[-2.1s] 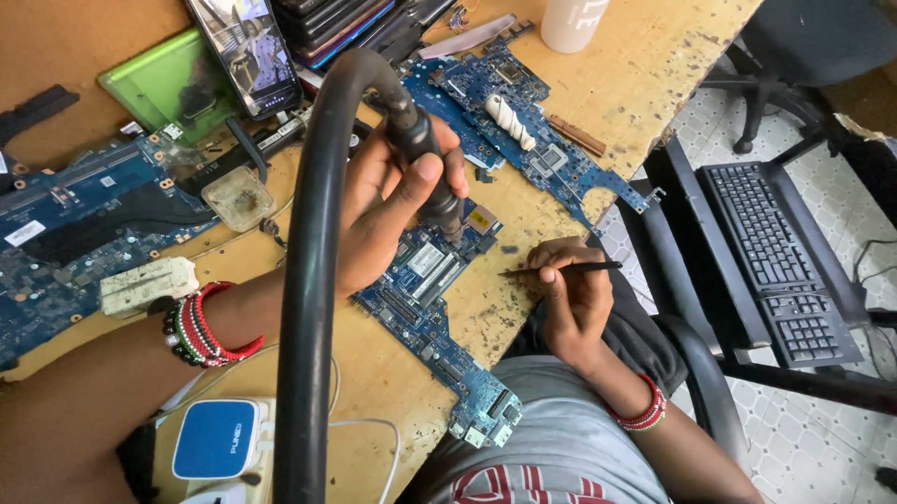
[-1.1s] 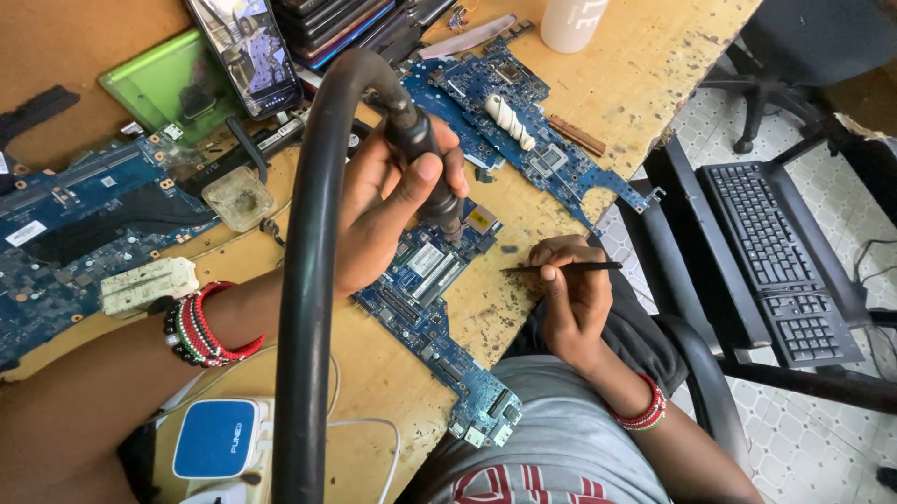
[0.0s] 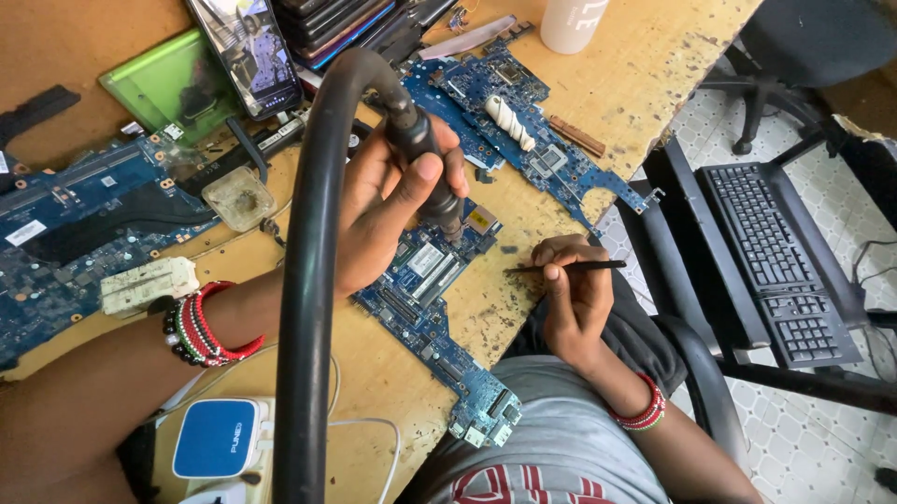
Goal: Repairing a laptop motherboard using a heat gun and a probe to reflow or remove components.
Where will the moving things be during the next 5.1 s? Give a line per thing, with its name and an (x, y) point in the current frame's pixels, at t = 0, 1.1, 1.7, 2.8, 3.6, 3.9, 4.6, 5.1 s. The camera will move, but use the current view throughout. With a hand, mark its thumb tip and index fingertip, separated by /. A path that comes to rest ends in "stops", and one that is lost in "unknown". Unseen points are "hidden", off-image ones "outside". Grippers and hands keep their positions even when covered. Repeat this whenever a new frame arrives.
black tweezers: (566, 267) (569, 267) (572, 267) (571, 265) (539, 271) (538, 267) (534, 250) (538, 252)
right hand: (557, 268)/(557, 268) (559, 269)/(560, 271) (564, 267)/(564, 270) (560, 265)/(560, 262) (523, 268)/(529, 271) (519, 261)/(525, 265) (529, 252)/(518, 248) (529, 255)/(526, 256)

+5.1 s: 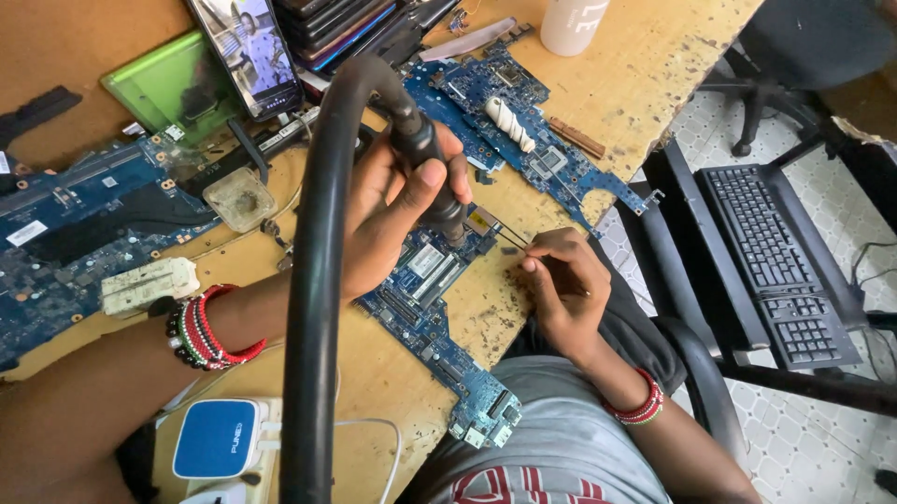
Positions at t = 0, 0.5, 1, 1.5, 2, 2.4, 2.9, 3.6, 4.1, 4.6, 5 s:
black tweezers: (540, 253) (542, 256) (541, 256) (540, 258) (532, 258) (525, 260) stops

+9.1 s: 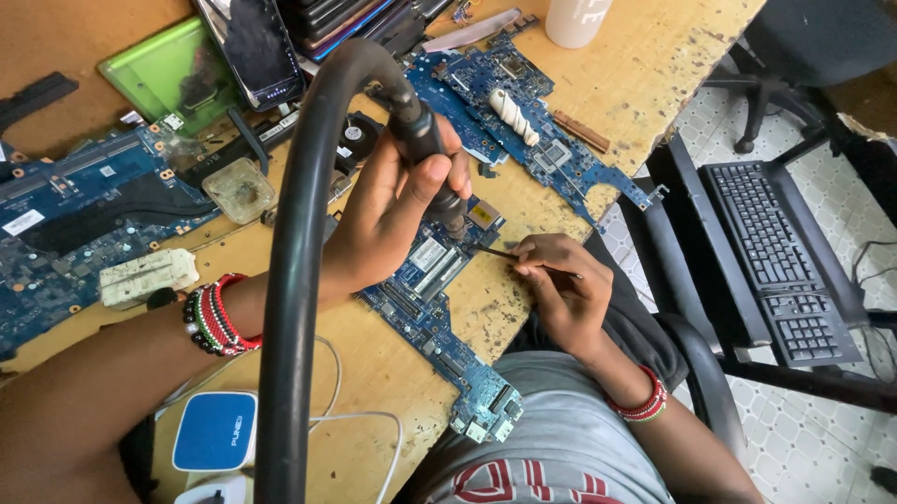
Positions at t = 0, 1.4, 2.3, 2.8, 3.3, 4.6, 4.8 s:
black tweezers: (526, 259) (527, 260) (547, 261) (547, 261) (551, 259) stops
right hand: (524, 268)/(520, 264) (523, 268)/(521, 266) (554, 261)/(550, 259) (553, 261)/(550, 258) (556, 260)/(552, 255) stops

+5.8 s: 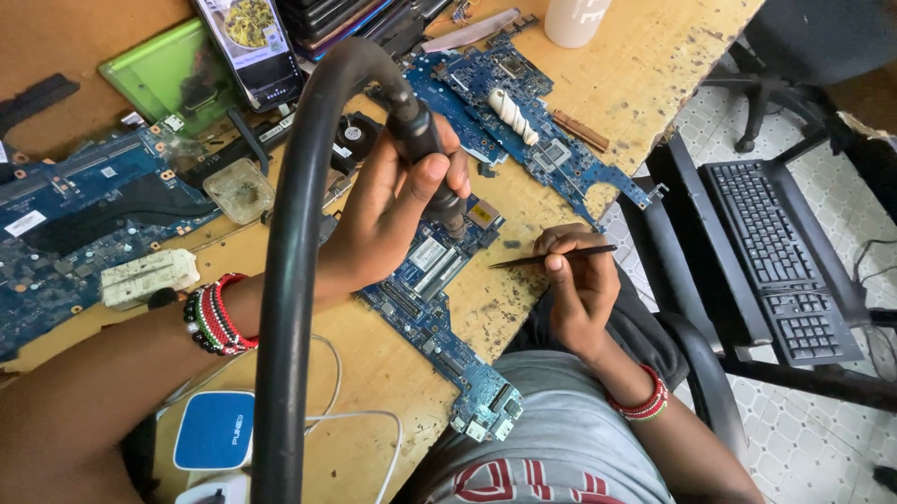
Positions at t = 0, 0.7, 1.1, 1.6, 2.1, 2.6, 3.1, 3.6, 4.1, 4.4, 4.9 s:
right hand: (559, 257)/(557, 254) (559, 257)/(556, 254) (559, 257)/(558, 256) (560, 257)/(557, 254) (559, 256)/(557, 255) (554, 256)/(556, 251) (536, 258)/(537, 258) (533, 259)/(533, 257) (533, 258)/(535, 257) (534, 258)/(535, 255) (544, 257)/(547, 251)

